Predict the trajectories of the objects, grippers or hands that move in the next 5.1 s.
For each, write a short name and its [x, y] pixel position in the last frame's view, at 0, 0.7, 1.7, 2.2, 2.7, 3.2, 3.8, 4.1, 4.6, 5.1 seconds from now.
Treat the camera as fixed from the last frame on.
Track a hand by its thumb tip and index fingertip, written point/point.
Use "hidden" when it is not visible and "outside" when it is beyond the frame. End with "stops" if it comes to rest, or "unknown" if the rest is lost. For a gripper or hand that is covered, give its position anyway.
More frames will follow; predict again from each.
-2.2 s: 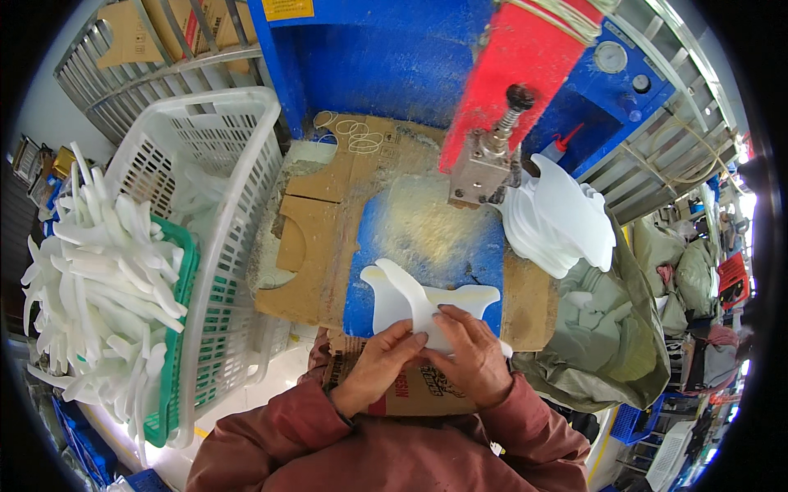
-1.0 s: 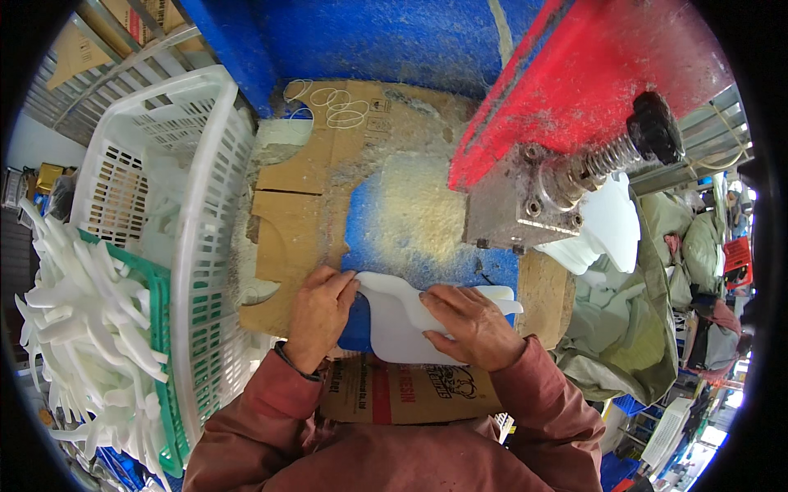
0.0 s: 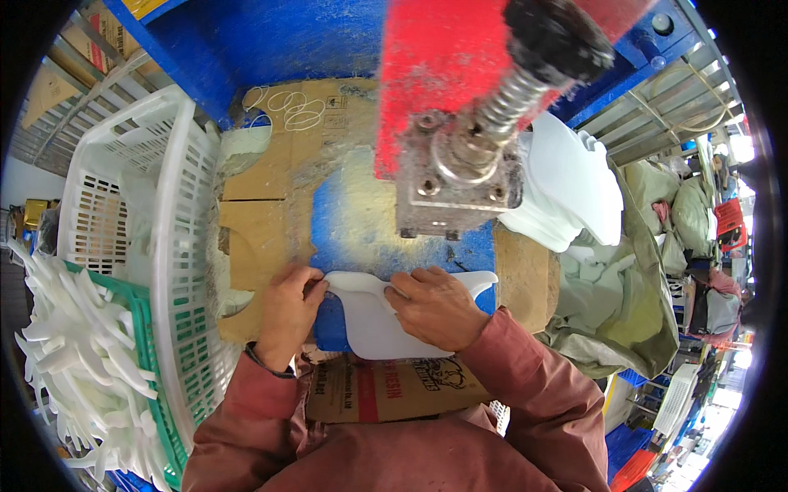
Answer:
curved white foam strip: [400, 298] [408, 303] [407, 301] [404, 297] [403, 295] [403, 296] [403, 294] [395, 294] [398, 280] [392, 274]
left hand: [319, 281]/[315, 274] [375, 293]/[379, 281] [383, 303]/[378, 290] [434, 311]/[440, 290] [431, 316]/[437, 291] [429, 322]/[436, 290] [431, 320]/[435, 289] [426, 314]/[433, 285] [412, 308]/[421, 290] [408, 292]/[414, 283]
right hand: [405, 309]/[400, 298] [463, 310]/[460, 291] [454, 286]/[454, 274] [472, 286]/[477, 272] [479, 293]/[481, 286] [482, 282]/[484, 280] [478, 279]/[485, 277] [465, 273]/[473, 271] [459, 258]/[463, 259] [422, 270]/[433, 265]

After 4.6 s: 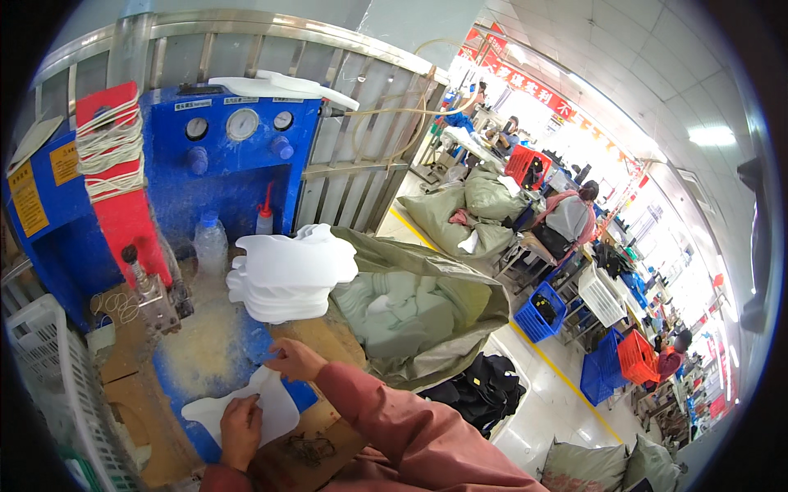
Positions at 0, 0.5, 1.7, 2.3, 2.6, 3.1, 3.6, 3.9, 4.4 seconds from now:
white winged foam sheet: [246, 415] [248, 416] [244, 453] [251, 453] [247, 457] [152, 413] hidden hidden hidden
curved white foam strip: [236, 399] [232, 398] [238, 434] [245, 434] [247, 429] [170, 378] hidden hidden hidden
white winged foam sheet: [295, 261] [295, 261] [295, 261] [295, 261] [295, 261] [295, 261] [295, 261] [295, 261] [286, 242]
left hand: [258, 413]/[255, 398] [249, 404]/[250, 396] [237, 442]/[229, 431] [230, 453]/[226, 441] [218, 456]/[212, 433] [114, 449]/[88, 421] [172, 480]/[161, 464] [201, 464]/[194, 446] [230, 432]/[230, 414]
right hand: [265, 363]/[273, 364] [250, 386]/[259, 380] [271, 431]/[259, 422] [303, 420]/[283, 408] [301, 415]/[288, 397] [240, 387]/[229, 372] [170, 437]/[160, 424] [272, 311]/[264, 282] [307, 258]/[304, 242]

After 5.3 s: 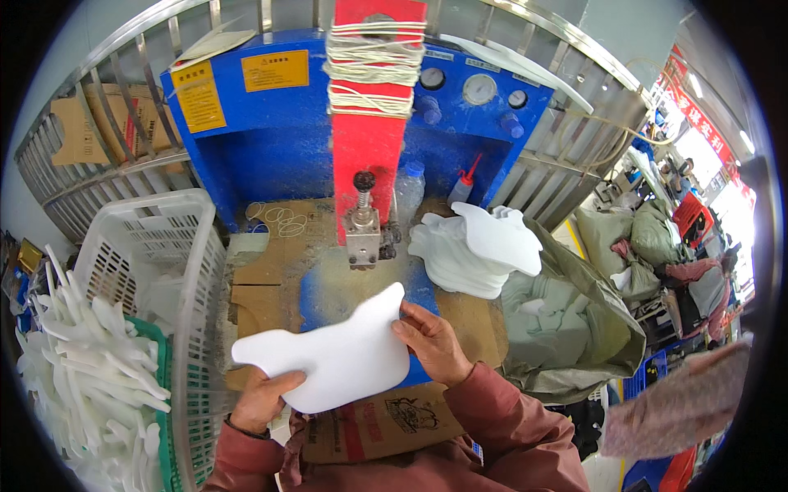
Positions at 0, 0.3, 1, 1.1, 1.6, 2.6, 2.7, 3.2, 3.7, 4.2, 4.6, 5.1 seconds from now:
white winged foam sheet: [337, 357] [304, 347] [316, 331] [320, 326] [339, 310] [353, 283] [352, 290] [380, 305] [401, 315] [424, 321] [433, 326] [422, 331]
left hand: [300, 372]/[292, 340] [263, 361]/[255, 330] [274, 341]/[270, 313] [277, 336]/[274, 308] [298, 318]/[297, 294] [310, 292]/[310, 272] [306, 296]/[305, 276] [333, 309]/[333, 284] [356, 317]/[356, 287] [380, 319]/[381, 294] [392, 321]/[393, 298] [375, 350]/[374, 323]
right hand: [393, 327]/[388, 307] [355, 321]/[361, 290] [376, 307]/[382, 279] [381, 303]/[386, 276] [403, 289]/[404, 274] [419, 266]/[418, 253] [414, 269]/[413, 258] [446, 290]/[444, 277] [468, 302]/[467, 290] [485, 309]/[484, 300] [494, 314]/[493, 306] [481, 319]/[475, 311]

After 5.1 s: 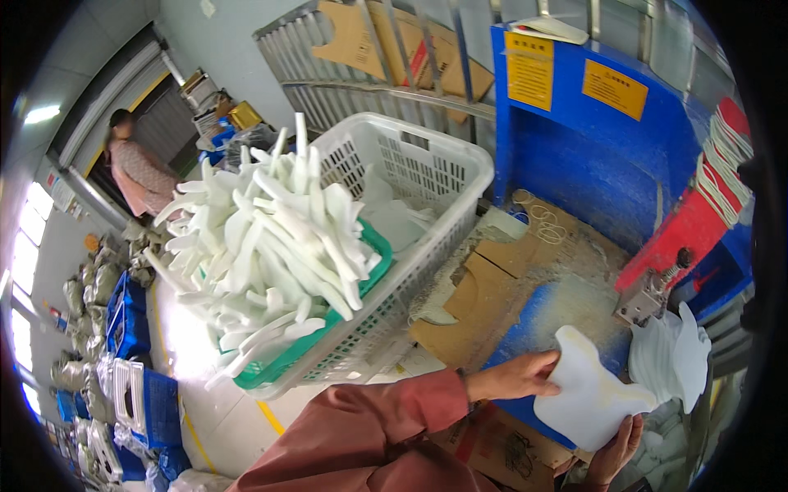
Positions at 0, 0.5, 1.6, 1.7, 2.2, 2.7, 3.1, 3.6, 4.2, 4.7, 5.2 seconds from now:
white winged foam sheet: [591, 396] [550, 390] stops
curved white foam strip: hidden hidden [537, 424] [540, 422] [553, 398] [555, 382] stops
left hand: [557, 389]/[569, 364] [342, 289]/[361, 254] [499, 399]/[534, 356] [507, 388]/[533, 349] [511, 368]/[521, 354] [511, 350]/[515, 338] [512, 347]/[515, 335] [511, 343]/[509, 338] [511, 345]/[507, 341] [541, 350]/[543, 343] [527, 341]/[530, 332]
right hand: [629, 419]/[630, 408] [604, 406]/[604, 401] [520, 454]/[553, 402] [525, 453]/[555, 406] [534, 427]/[543, 396] [539, 404]/[549, 375] [538, 402]/[547, 373] [539, 403]/[550, 371] [546, 391]/[551, 376] stops

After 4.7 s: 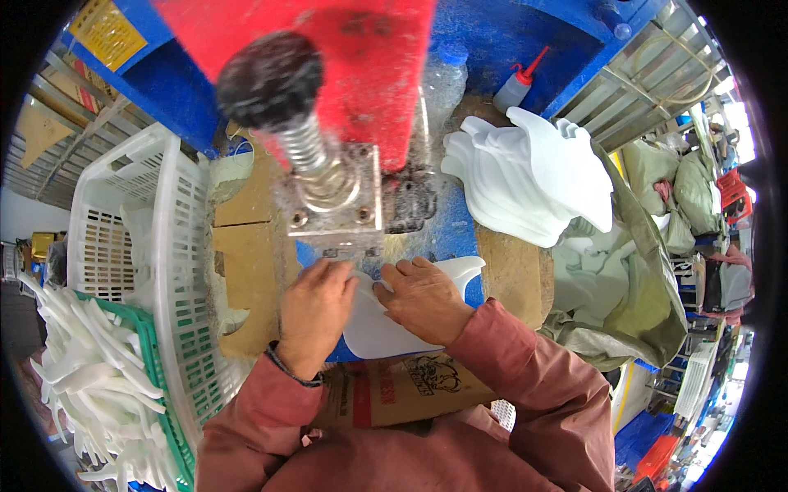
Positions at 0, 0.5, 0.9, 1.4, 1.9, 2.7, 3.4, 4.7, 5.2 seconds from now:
left hand: [349, 279]/[345, 270] [328, 279]/[323, 268] [323, 283]/[319, 275] [320, 285]/[318, 280] [317, 283]/[323, 269] [364, 286]/[359, 268] [407, 311]/[405, 278] [428, 304]/[431, 283] [426, 305]/[429, 281]
right hand: [394, 303]/[391, 294] [394, 302]/[393, 294] [395, 303]/[394, 295] [393, 303]/[393, 296] [391, 306]/[384, 290] [446, 299]/[443, 283] [448, 278]/[444, 267] [475, 277]/[474, 271] [470, 273]/[473, 268]

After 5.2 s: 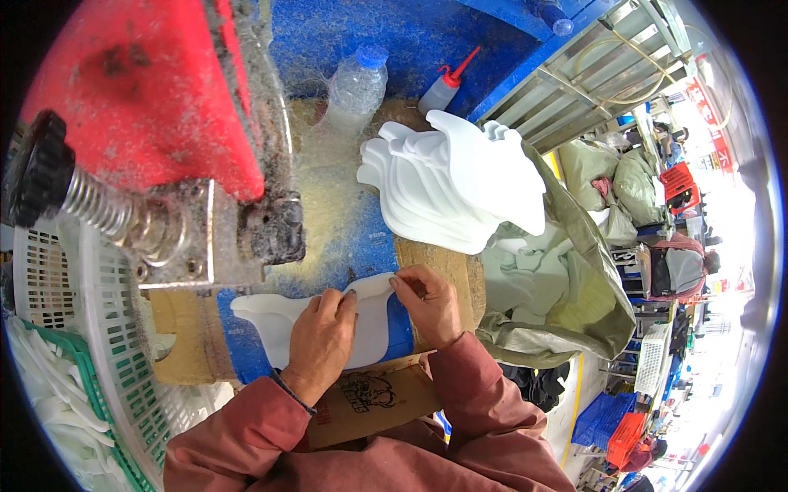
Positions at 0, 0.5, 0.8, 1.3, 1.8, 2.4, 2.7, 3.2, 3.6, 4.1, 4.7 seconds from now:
white winged foam sheet: [323, 331] [323, 331] [323, 331] [323, 331] [323, 331] [309, 352] [309, 352] [298, 375] [315, 380] [320, 392] [331, 372]
curved white foam strip: [320, 307] [320, 307] [321, 307] [324, 300] [339, 282] [306, 341] [303, 338] [292, 364] [309, 379] [315, 393] [334, 366]
left hand: [351, 320]/[351, 296] [353, 319]/[351, 296] [354, 319]/[352, 295] [359, 314]/[358, 291] [356, 305]/[357, 281] [243, 329]/[235, 302] [242, 338]/[235, 316] [259, 348]/[259, 341] [197, 376]/[184, 326] [230, 402]/[220, 333] [260, 370]/[256, 323]
right hand: [394, 284]/[397, 279] [396, 279]/[399, 276] [394, 277]/[403, 274] [403, 267]/[414, 265] [401, 247]/[400, 250] [352, 353]/[339, 338] [341, 337]/[338, 320] [387, 387]/[384, 367] [403, 392]/[395, 385] [413, 392]/[411, 381] [419, 342]/[419, 316]

